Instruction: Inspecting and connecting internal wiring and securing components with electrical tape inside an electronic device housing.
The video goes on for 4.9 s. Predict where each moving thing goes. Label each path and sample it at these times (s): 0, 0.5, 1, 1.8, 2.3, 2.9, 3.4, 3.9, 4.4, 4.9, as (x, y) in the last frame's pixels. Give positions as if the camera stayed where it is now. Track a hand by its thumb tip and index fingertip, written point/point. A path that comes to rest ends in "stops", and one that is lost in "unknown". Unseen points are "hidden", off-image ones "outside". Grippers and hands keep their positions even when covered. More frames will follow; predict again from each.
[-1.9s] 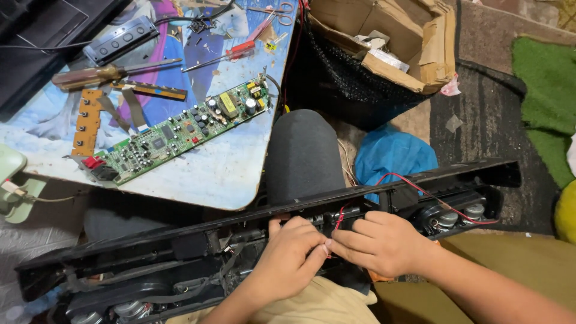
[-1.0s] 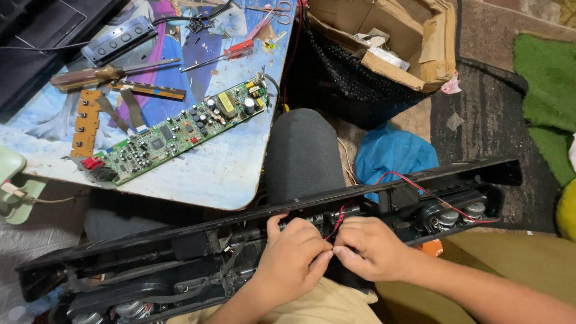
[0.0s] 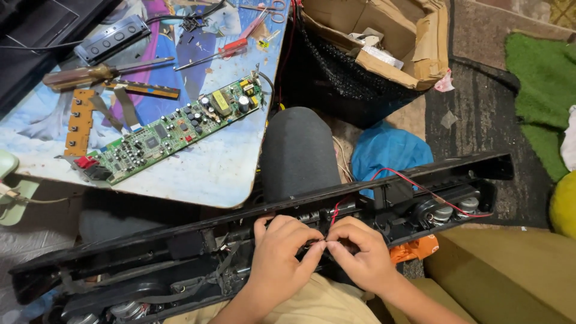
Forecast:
red and black wire: (333, 220) (333, 220) (332, 220) (328, 220) (330, 220) (334, 222) (338, 220) (344, 223) stops
left hand: (322, 245)/(320, 243) (312, 242)/(314, 251) (299, 247)/(304, 229) (301, 245)/(308, 237) (304, 247)/(313, 231) (318, 241)/(326, 254) (326, 250)/(333, 262) (324, 254)/(328, 257) (330, 253)/(331, 256) (330, 243)/(330, 256)
right hand: (331, 240)/(330, 245) (328, 245)/(325, 249) (336, 240)/(331, 247) (323, 251)/(323, 225) (328, 247)/(321, 236) (340, 245)/(334, 232) (339, 241)/(336, 245) (325, 259)/(331, 248) (337, 249)/(345, 237) (337, 248)/(346, 221)

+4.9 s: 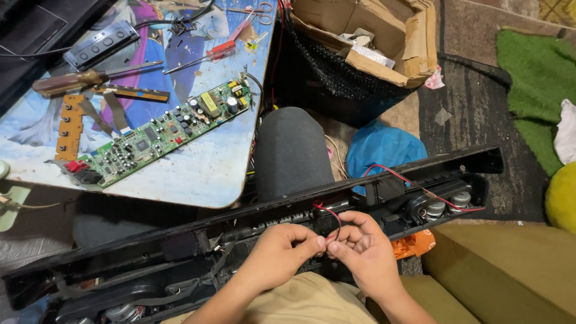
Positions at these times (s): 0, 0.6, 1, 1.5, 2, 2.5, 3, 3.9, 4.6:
left hand: (324, 241)/(324, 254) (319, 238)/(326, 247) (321, 252)/(325, 243) (315, 257)/(316, 255) (320, 244)/(325, 249) (326, 244)/(329, 249) (319, 237)/(319, 232) (324, 245)/(324, 244) (324, 258)/(315, 257)
right hand: (331, 245)/(340, 218) (332, 246)/(337, 219) (337, 238)/(343, 213) (333, 243)/(341, 215) (333, 248)/(340, 216) (335, 250)/(340, 216) (333, 256)/(335, 227) (337, 266)/(335, 259) (339, 233)/(337, 224)

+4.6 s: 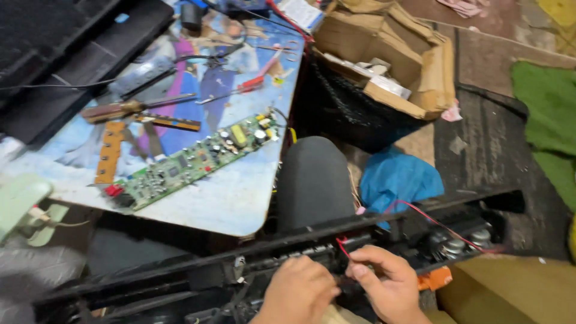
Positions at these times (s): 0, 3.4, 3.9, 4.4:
red and black wire: (346, 251) hidden hidden (327, 255)
right hand: (356, 267)/(354, 258) (340, 252)/(333, 243) (320, 239)/(318, 242) (327, 243)/(322, 239)

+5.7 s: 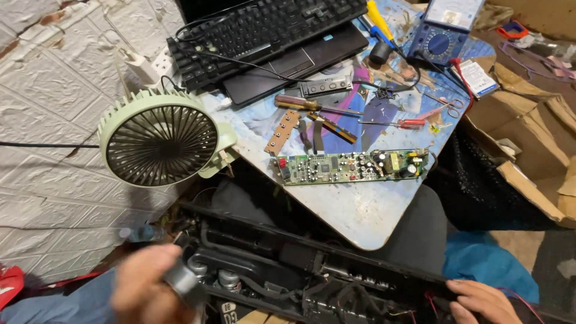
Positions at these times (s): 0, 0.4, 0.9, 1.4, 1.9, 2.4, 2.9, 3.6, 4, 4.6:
roll of black electrical tape: (184, 282) (382, 309) (395, 294) (450, 307) outside outside outside outside outside outside
left hand: (192, 269)/(180, 262) (380, 309)/(388, 312) (375, 269)/(390, 283) (450, 320)/(447, 279) (464, 322)/(461, 312) outside outside/(459, 323) outside/(455, 318) (449, 323)/(451, 319) (454, 306)/(462, 299)
right hand: (455, 303)/(456, 291) (429, 323)/(432, 284) (405, 318)/(417, 281) outside/(471, 292) outside/(480, 322) outside outside outside outside outside

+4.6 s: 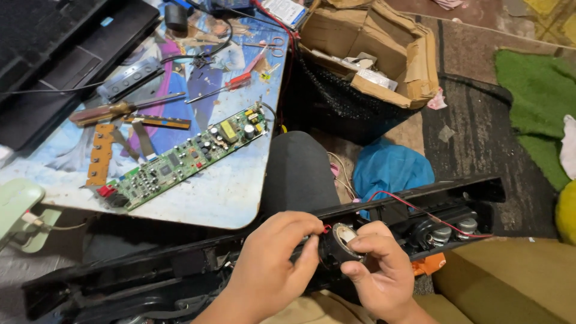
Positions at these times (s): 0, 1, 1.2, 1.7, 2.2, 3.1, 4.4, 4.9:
roll of black electrical tape: (343, 243) (347, 249) (345, 246) (346, 248) (348, 261) (344, 267) (325, 289) (327, 277)
left hand: (315, 240)/(320, 229) (321, 251)/(330, 247) (325, 252)/(323, 248) (329, 254)/(328, 250) (329, 260)/(325, 257) (323, 243)/(326, 250) (309, 259)/(308, 252) (306, 256)/(308, 258)
right hand: (349, 267)/(353, 246) (341, 279)/(356, 266) (350, 273)/(354, 250) (350, 271)/(354, 251) (359, 277)/(360, 264) (342, 291)/(345, 257) (327, 291)/(328, 301) (323, 279)/(321, 278)

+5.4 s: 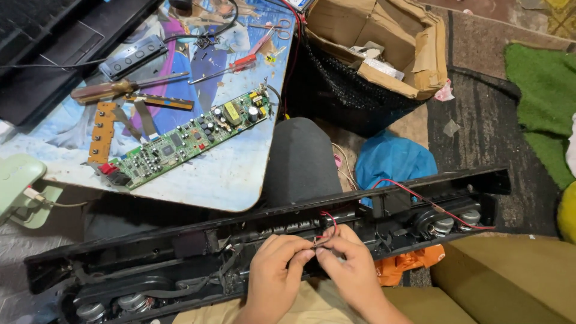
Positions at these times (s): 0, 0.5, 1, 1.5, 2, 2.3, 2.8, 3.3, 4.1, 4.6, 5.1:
roll of black electrical tape: hidden hidden hidden hidden (336, 266) (329, 273) (327, 234) (316, 234) (322, 237) (323, 230) (319, 243)
left hand: (308, 249)/(312, 248) (314, 252)/(314, 251) (315, 253)/(316, 237) (314, 251)/(318, 242) (315, 249)/(319, 247) (316, 250)/(322, 244) (325, 262)/(324, 261) (316, 255)/(316, 254) (315, 245)/(313, 246) (306, 243)/(311, 238) (308, 241)/(316, 225)
right hand: (319, 250)/(314, 252) (323, 245)/(317, 252) (327, 240)/(323, 248) (323, 249)/(321, 257) (325, 278)/(341, 256) (329, 300)/(330, 288) (337, 243)/(329, 234) (322, 256)/(324, 255) (332, 249)/(331, 239) (324, 248)/(343, 216) (327, 244)/(331, 214)

